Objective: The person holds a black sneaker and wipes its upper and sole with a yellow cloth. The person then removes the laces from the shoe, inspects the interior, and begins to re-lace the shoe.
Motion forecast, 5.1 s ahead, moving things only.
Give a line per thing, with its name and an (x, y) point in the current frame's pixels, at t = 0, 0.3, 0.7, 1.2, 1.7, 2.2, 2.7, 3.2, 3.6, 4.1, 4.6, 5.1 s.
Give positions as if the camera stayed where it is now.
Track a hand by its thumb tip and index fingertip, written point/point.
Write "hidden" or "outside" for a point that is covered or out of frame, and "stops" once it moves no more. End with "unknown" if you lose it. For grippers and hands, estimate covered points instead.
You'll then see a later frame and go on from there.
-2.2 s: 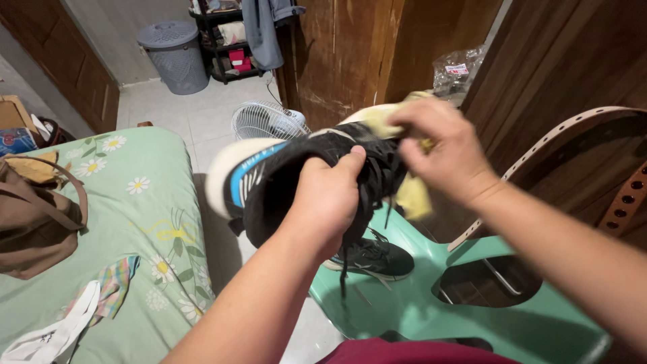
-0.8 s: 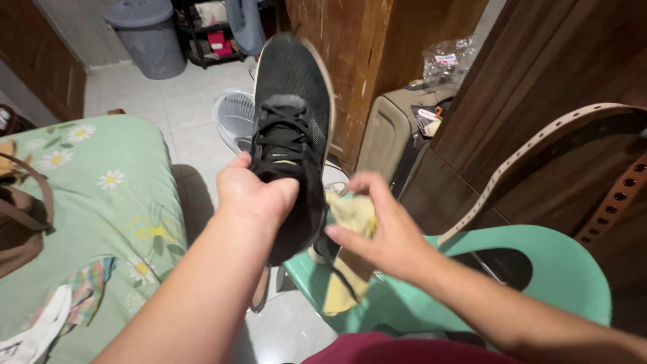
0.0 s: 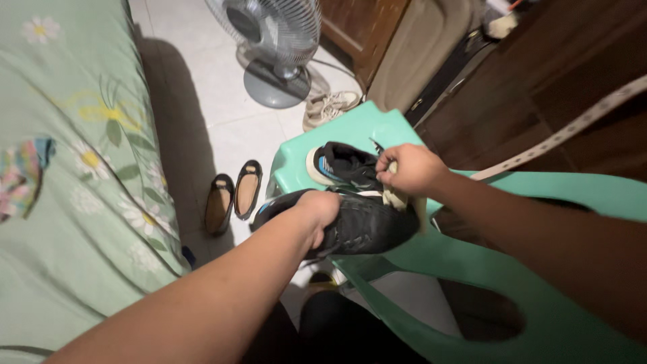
black sneaker with white sole: (344, 222) (363, 237) (367, 233) (393, 334) stops
black sneaker with white sole: (356, 168) (355, 170) (369, 167) (357, 212) (307, 221) (317, 143) (305, 166) (310, 151) (329, 177) (329, 153) (352, 124) (375, 186)
yellow cloth: (398, 197) (389, 210) (395, 204) (382, 204) (400, 171) (356, 284) stops
black shoelace: (372, 167) hidden hidden hidden (288, 174) (283, 79) (301, 100) (315, 93) (315, 79) (315, 59) (359, 14) (366, 86)
left hand: (339, 194)/(347, 204) (373, 213)/(364, 218) (366, 227)/(364, 213) (341, 179)/(354, 138) (304, 196)/(273, 210) (336, 171)/(297, 157) (306, 142)/(297, 90) (316, 81)/(313, 98) (363, 118)/(326, 120) (281, 76)/(257, 66) (331, 31)/(298, 49) (361, 80)/(328, 95)
right hand: (382, 179)/(382, 172) (358, 190)/(350, 164) (373, 177)/(375, 168) (354, 189)/(351, 176) (388, 144)/(393, 139) (308, 112)/(341, 74) (344, 135)/(330, 83) (373, 121)/(349, 77) (371, 94)/(352, 71) (389, 78)/(365, 40) (396, 101)/(406, 37) (367, 133)/(371, 100)

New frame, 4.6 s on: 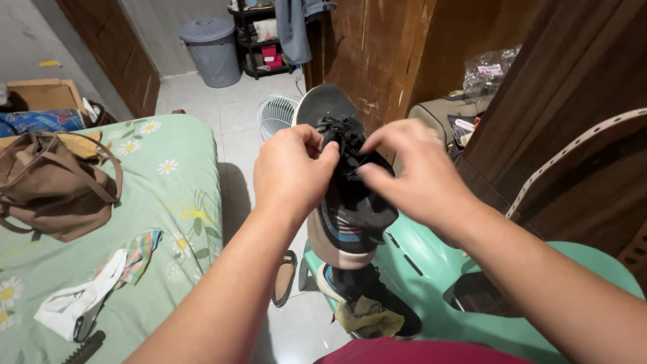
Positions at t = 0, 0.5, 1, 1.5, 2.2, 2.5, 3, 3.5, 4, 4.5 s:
black sneaker with white sole: (344, 182) (360, 218) (363, 213) (353, 214) (342, 196) (339, 199) (334, 194) (358, 202) (357, 207) (362, 208)
black shoelace: (346, 140) (354, 167) (357, 158) (349, 161) (338, 149) (340, 148) (326, 153) (347, 167) (337, 185) (350, 185)
left hand: (335, 145)/(322, 151) (348, 164)/(335, 170) (351, 160)/(338, 167) (336, 163)/(323, 171) (324, 156)/(310, 159) (321, 156)/(305, 159) (307, 160)/(296, 166) (331, 154)/(325, 148) (302, 169)/(296, 169) (340, 171)/(334, 185)
right hand: (364, 173)/(366, 147) (359, 191)/(363, 175) (361, 183)/(361, 174) (364, 174)/(364, 186) (350, 156)/(349, 163) (359, 144)/(354, 158) (360, 160)/(363, 150) (375, 161)/(368, 145) (371, 173)/(360, 159) (376, 178)/(361, 165)

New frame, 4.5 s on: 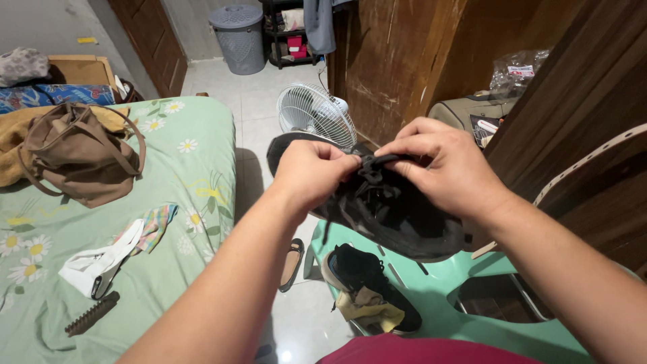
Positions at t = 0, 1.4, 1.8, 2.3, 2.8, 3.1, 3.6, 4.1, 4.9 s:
black sneaker with white sole: (376, 197) (391, 207) (378, 184) (351, 182) (326, 178) (333, 195) (372, 189) (412, 175) (425, 189)
black shoelace: (366, 174) (371, 178) (359, 158) (345, 151) (319, 146) (306, 158) (369, 154) (388, 141) (423, 126)
left hand: (358, 158)/(351, 172) (375, 156)/(355, 164) (313, 135)/(293, 152) (342, 132)/(335, 144) (324, 121)/(315, 136) (287, 22)/(298, 42) (368, 138)/(359, 151) (389, 112)/(403, 105) (437, 147)/(422, 151)
right hand: (393, 168)/(380, 154) (395, 172)/(392, 159) (401, 148)/(402, 137) (365, 146)/(364, 130) (346, 150)/(348, 136) (350, 174)/(352, 162) (391, 141)/(399, 138) (438, 133)/(447, 130) (455, 134)/(463, 135)

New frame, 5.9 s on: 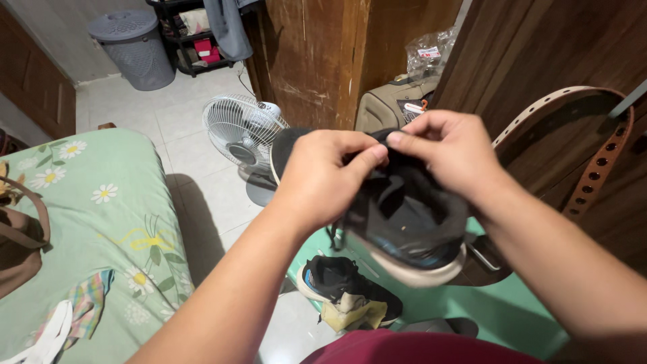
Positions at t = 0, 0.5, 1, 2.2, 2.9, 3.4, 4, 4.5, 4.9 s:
black sneaker with white sole: (379, 207) (378, 186) (313, 217) (308, 214) (278, 221) (306, 219) (345, 219) (349, 212) (345, 222)
black shoelace: (354, 177) (365, 151) (332, 169) (312, 154) (331, 163) (310, 166) (320, 169) stops
left hand: (377, 156)/(375, 157) (335, 179)/(306, 176) (306, 178)/(293, 160) (291, 159)/(284, 148) (257, 171)/(248, 162) (280, 163)/(271, 154) (320, 178)/(308, 179) (337, 183)/(317, 174) (327, 172)/(311, 174)
right hand: (394, 138)/(399, 137) (404, 141)/(411, 142) (327, 188)/(317, 156) (319, 164)/(324, 152) (378, 160)/(381, 154) (334, 187)/(342, 167) (348, 161)/(358, 162) (353, 159)/(364, 160) (343, 162)/(356, 163)

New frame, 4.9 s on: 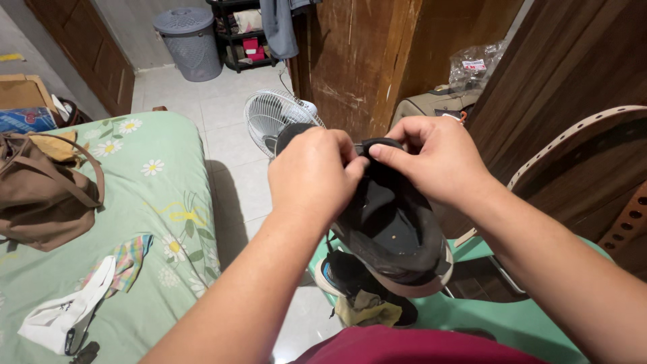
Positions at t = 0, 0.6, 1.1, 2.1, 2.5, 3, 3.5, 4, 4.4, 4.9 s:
black sneaker with white sole: (374, 210) (378, 209) (397, 186) (389, 186) (345, 188) (304, 182) (258, 190) (343, 198) (367, 207) (373, 209)
black shoelace: (356, 157) (354, 152) (351, 152) (356, 156) (350, 148) (339, 137) (369, 176) (337, 151) (341, 160) (341, 170)
left hand: (364, 160)/(348, 160) (355, 157)/(343, 151) (268, 131)/(265, 146) (322, 150)/(298, 157) (334, 159)/(322, 157) (264, 149)/(253, 154) (230, 155)/(219, 159) (319, 158)/(307, 162) (343, 161)/(333, 156) (332, 158)/(338, 171)
right hand: (379, 154)/(391, 156) (380, 146)/(391, 149) (425, 135)/(432, 141) (416, 140)/(424, 146) (370, 166)/(371, 139) (417, 123)/(416, 137) (483, 154)/(480, 172) (362, 166)/(367, 163) (375, 158)/(377, 158) (390, 151)/(390, 153)

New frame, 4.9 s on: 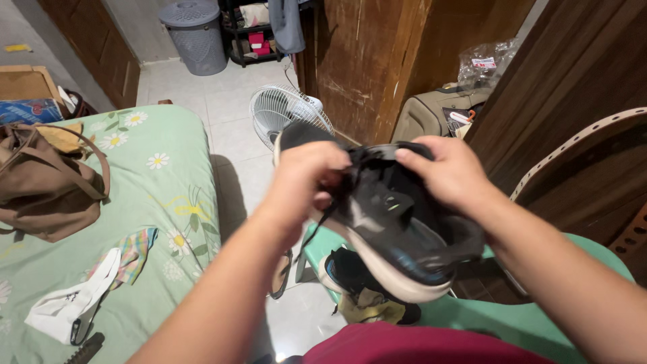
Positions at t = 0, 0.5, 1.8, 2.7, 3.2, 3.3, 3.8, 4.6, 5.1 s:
black sneaker with white sole: (379, 210) (374, 219) (373, 185) (317, 200) (308, 187) (317, 188) (352, 189) (384, 197) (401, 204)
black shoelace: (349, 172) (341, 169) (332, 155) (321, 148) (345, 158) (348, 162) (368, 143) (382, 142) (373, 149)
left hand: (340, 159)/(345, 173) (349, 168)/(338, 162) (286, 196)/(266, 180) (296, 148)/(293, 142) (278, 149)/(272, 142) (295, 152)/(290, 143) (328, 146)/(323, 140) (367, 151)/(354, 148) (355, 138)/(364, 148)
right hand: (398, 153)/(397, 155) (382, 163)/(384, 164) (411, 139)/(412, 143) (322, 165)/(331, 159) (414, 176)/(408, 180) (401, 193)/(395, 181) (396, 168)/(397, 166) (409, 155)/(412, 159) (424, 155)/(423, 158)

